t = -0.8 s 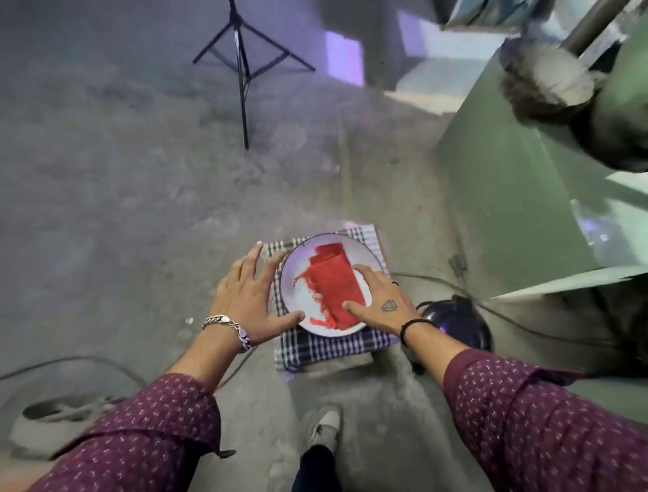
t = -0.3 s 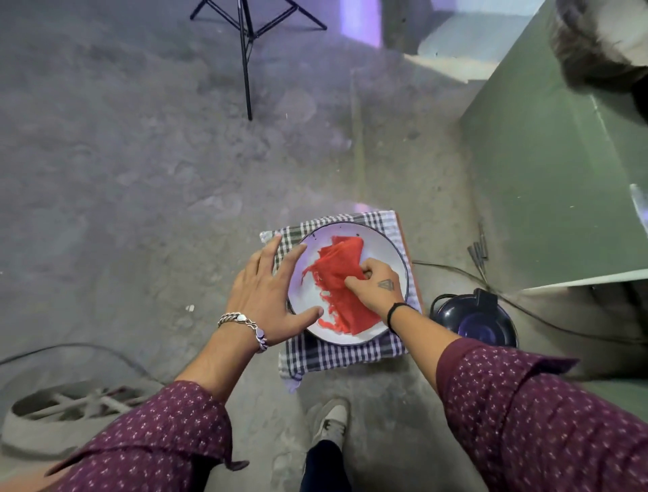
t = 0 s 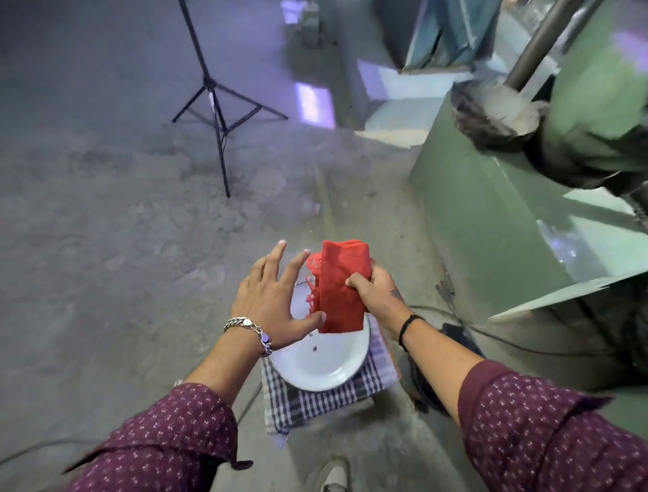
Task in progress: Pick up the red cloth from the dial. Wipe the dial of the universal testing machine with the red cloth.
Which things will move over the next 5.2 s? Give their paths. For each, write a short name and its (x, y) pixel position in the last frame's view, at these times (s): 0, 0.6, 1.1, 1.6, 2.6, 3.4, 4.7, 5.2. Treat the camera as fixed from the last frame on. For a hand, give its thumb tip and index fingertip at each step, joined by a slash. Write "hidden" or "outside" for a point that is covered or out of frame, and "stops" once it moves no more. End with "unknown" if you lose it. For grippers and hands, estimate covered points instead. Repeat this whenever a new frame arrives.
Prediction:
red cloth: (340, 286) outside hidden hidden hidden hidden hidden hidden
right hand: (349, 282)/(346, 274) outside unknown

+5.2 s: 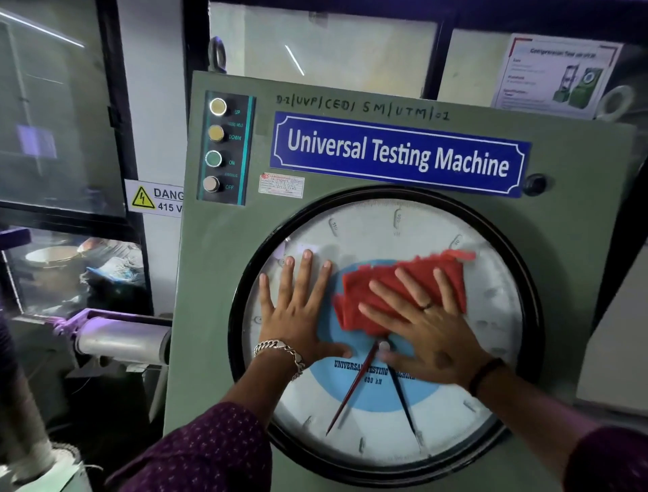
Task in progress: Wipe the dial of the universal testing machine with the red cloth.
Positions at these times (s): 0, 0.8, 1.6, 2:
red cloth: (402, 292) (413, 266) (265, 359) outside
left hand: (356, 354)/(322, 263) (356, 355)/(323, 263) outside/(182, 335) unknown
right hand: (379, 346)/(368, 298) (392, 301)/(374, 262) (323, 404)/(267, 368) outside

